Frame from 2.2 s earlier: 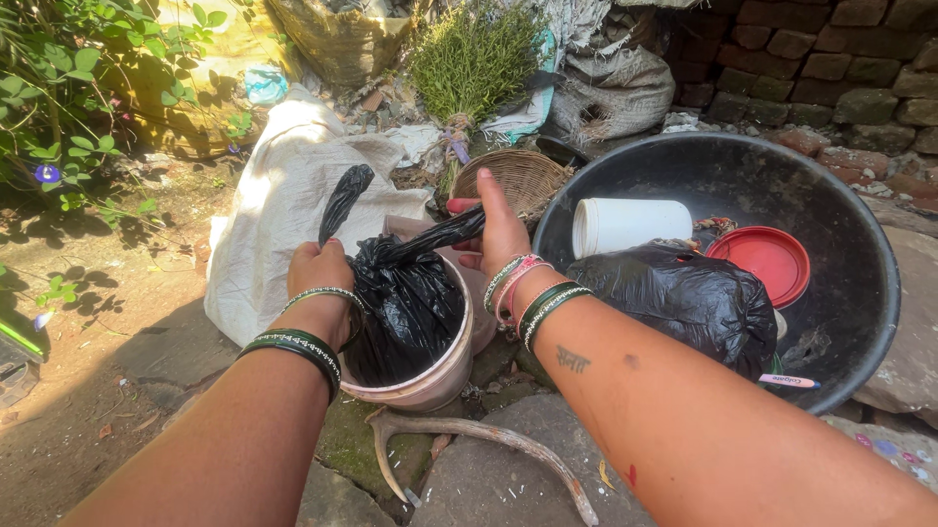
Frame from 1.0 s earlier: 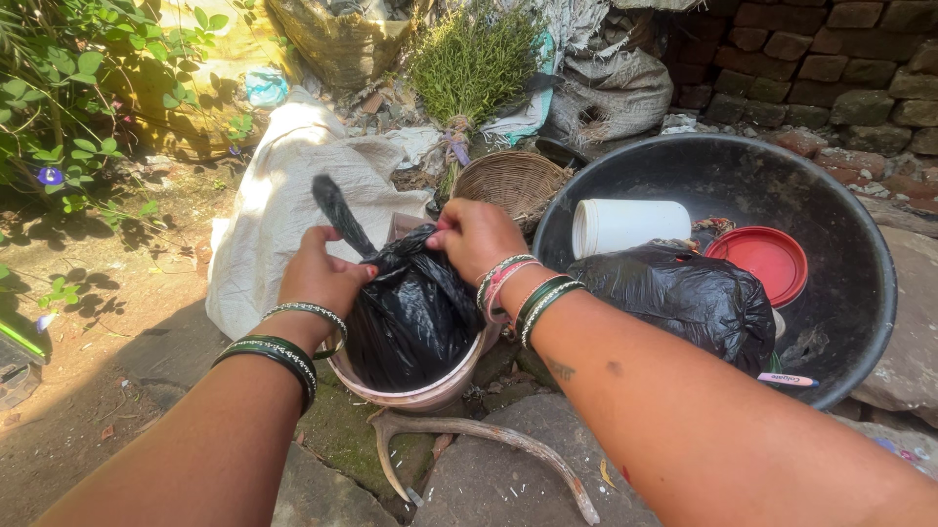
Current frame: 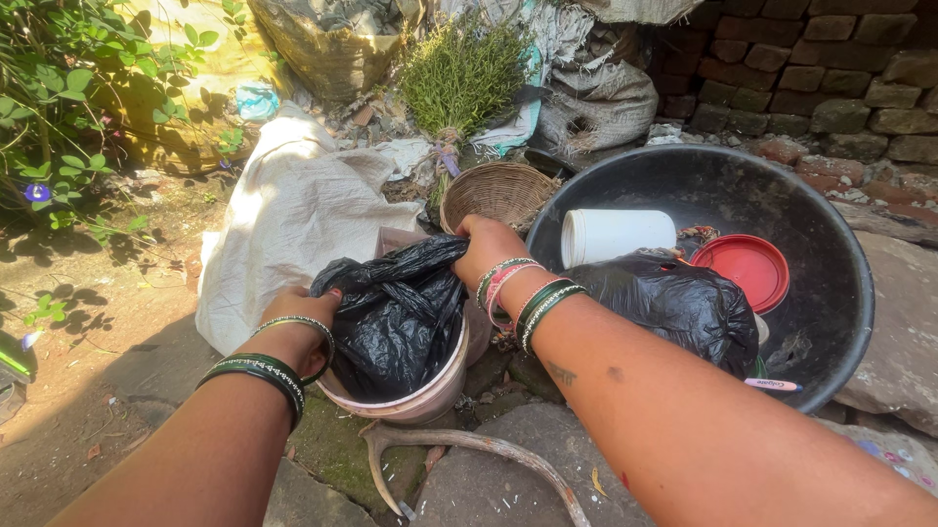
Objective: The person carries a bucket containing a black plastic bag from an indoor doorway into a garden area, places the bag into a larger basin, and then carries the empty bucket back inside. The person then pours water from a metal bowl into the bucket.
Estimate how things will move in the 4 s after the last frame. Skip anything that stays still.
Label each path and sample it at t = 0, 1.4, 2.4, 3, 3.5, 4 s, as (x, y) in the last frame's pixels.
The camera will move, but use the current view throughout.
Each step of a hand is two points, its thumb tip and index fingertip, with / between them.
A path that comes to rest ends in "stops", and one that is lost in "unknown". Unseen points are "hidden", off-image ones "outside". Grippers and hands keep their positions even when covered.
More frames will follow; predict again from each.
black plastic bag with loose handles: (393, 319) (496, 126) (614, 170) (620, 165) (626, 178) (648, 177)
left hand: (336, 295)/(320, 307) (367, 40)/(363, 35) (565, 226)/(493, 225) (554, 195)/(514, 217) (565, 250)/(514, 207) (575, 256)/(545, 180)
right hand: (458, 263)/(460, 237) (637, 29)/(616, 32) (738, 85)/(700, 78) (608, 210)/(614, 150) (648, 193)/(679, 176) (647, 197)/(632, 170)

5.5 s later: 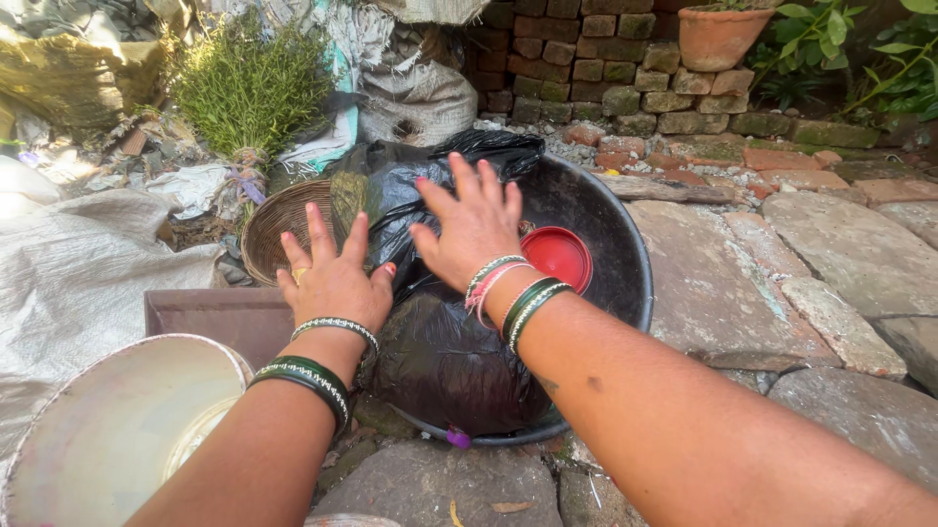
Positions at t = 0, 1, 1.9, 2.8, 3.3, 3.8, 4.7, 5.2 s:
white plastic bucket with grey band: (129, 436) (129, 436) (129, 436) (129, 436) (129, 436) (147, 459) (161, 446) (136, 456)
left hand: (392, 272)/(362, 214) (332, 254)/(279, 180) (70, 374)/outside (54, 460)/(12, 450) (56, 471)/(9, 445) (116, 472)/(15, 502) (59, 419)/(59, 488) outside/(10, 459)
right hand: (415, 232)/(422, 183) (387, 233)/(386, 181) (134, 373)/(125, 303) (116, 495)/(134, 425) (201, 423)/(194, 355) (264, 377)/(262, 337) (263, 360)/(275, 356) (240, 339)/(250, 337)

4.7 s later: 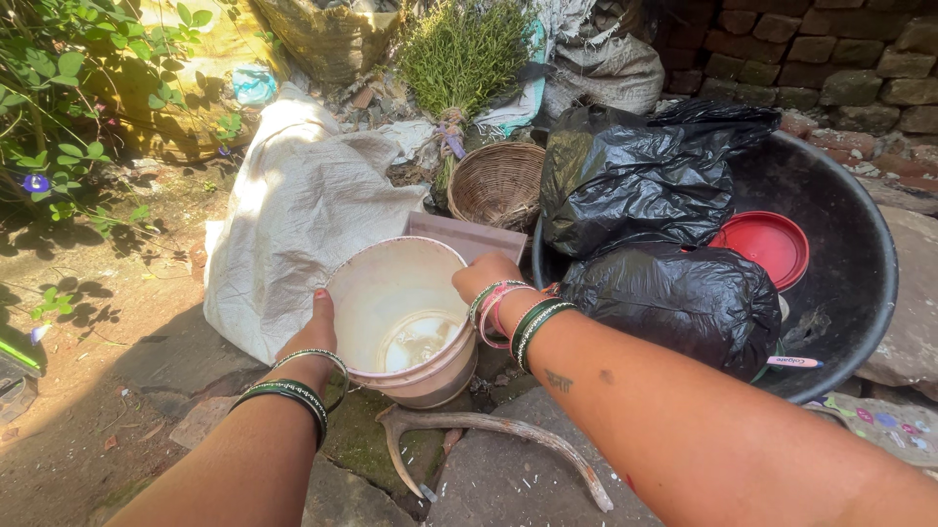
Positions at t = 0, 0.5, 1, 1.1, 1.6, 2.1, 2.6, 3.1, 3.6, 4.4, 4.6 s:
white plastic bucket with grey band: (402, 322) (395, 321) (371, 282) (366, 277) (359, 235) (382, 177) (412, 91) (434, 62) (449, 53) (464, 46) (466, 50)
left hand: (326, 290)/(310, 342) (299, 260)/(295, 310) (245, 212)/(273, 243) (239, 206)/(260, 236) (205, 165)/(270, 192) (240, 98)/(264, 129) outside/(339, 50) (413, 25)/outside (428, 79)/(390, 30) (451, 68)/outside (459, 73)/outside
right hand: (463, 281)/(467, 281) (452, 259)/(454, 261) (439, 214)/(440, 211) (437, 207)/(441, 205) (457, 139)/(451, 155) (494, 53)/(482, 94) outside/(459, 3) (453, 57)/(477, 9) (470, 67)/outside (482, 25)/outside (494, 48)/outside

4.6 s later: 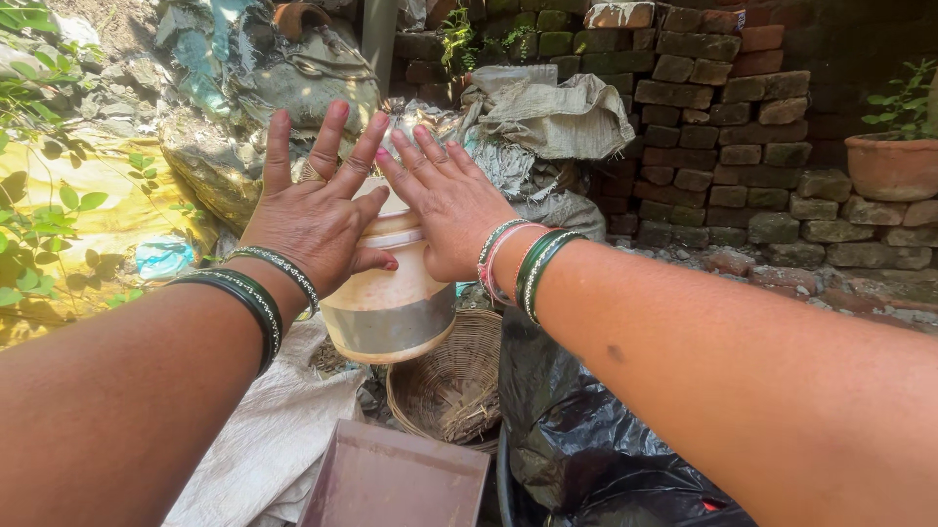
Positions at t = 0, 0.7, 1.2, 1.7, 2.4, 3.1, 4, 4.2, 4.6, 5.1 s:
white plastic bucket with grey band: (385, 272) (402, 204) outside outside hidden hidden hidden hidden hidden hidden
left hand: (390, 269)/(374, 192) (396, 218)/(385, 122) outside outside unknown
right hand: (429, 240)/(381, 147) (444, 187)/(400, 130) outside outside unknown

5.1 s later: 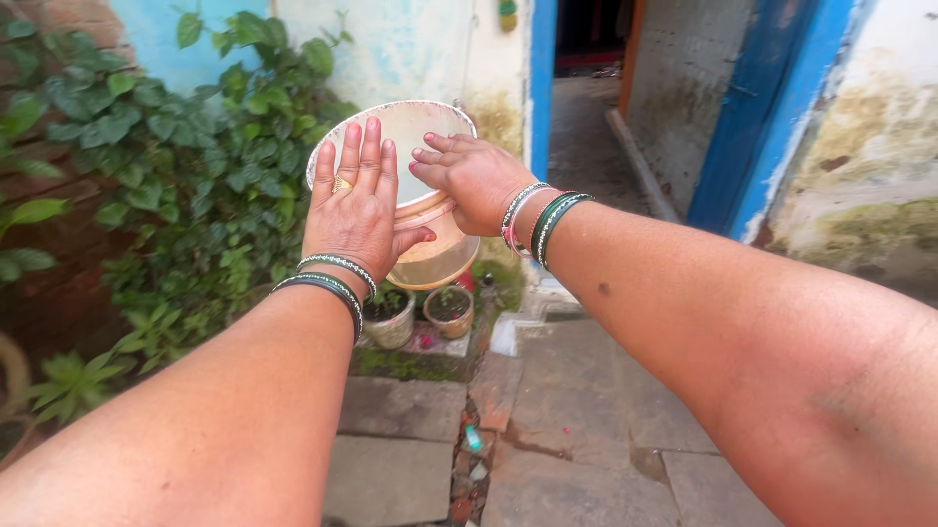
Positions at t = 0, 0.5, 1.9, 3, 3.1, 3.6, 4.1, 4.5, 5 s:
white plastic bucket with grey band: (407, 198) (540, 125) (663, 52) (704, 37) (702, 36) (698, 30) (689, 30) (678, 31) (662, 24)
left hand: (429, 240)/(385, 142) (553, 157)/(527, 74) (667, 83)/(660, 14) (707, 61)/(704, 7) (707, 59)/(704, 6) (699, 49)/(697, 3) (693, 47)/(687, 6) (681, 47)/(675, 11) (665, 39)/(660, 4)
right hand: (457, 201)/(415, 164) (572, 129)/(543, 99) (693, 62)/(673, 32) (729, 44)/(712, 23) (727, 44)/(711, 23) (721, 37)/(706, 18) (707, 34)/(693, 21) (696, 36)/(682, 24) (679, 29)/(667, 17)

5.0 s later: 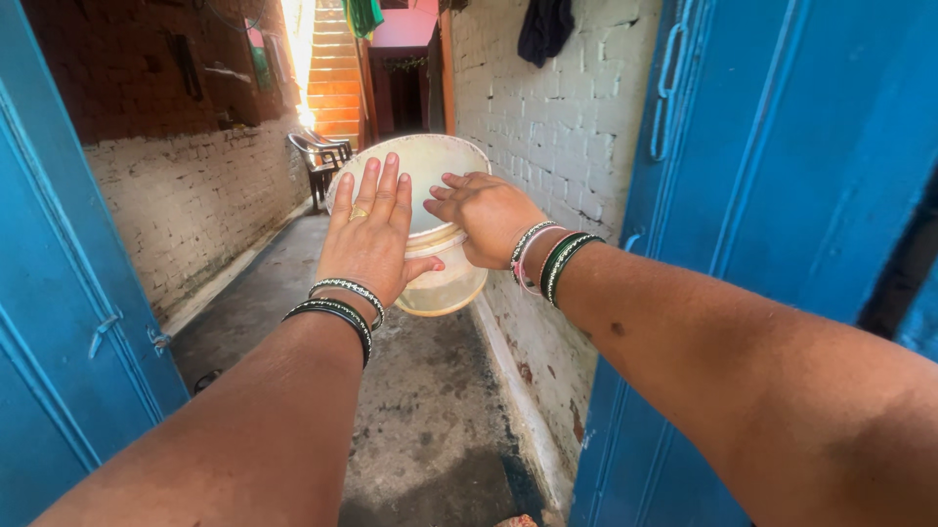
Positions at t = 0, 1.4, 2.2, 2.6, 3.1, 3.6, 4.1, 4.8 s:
white plastic bucket with grey band: (422, 225) (282, 163) (242, 150) (234, 142) (234, 138) (256, 128) (259, 132) (259, 118)
left hand: (438, 270)/(401, 174) (302, 189)/(260, 130) (262, 170)/(225, 118) (253, 162)/(217, 112) (252, 155)/(218, 112) (274, 143)/(242, 105) (275, 146)/(245, 111) (271, 130)/(246, 97)
right hand: (473, 235)/(433, 203) (315, 165)/(283, 151) (271, 154)/(243, 140) (261, 147)/(236, 133) (257, 140)/(234, 129) (274, 131)/(254, 121) (276, 134)/(257, 126) (277, 120)/(257, 111)

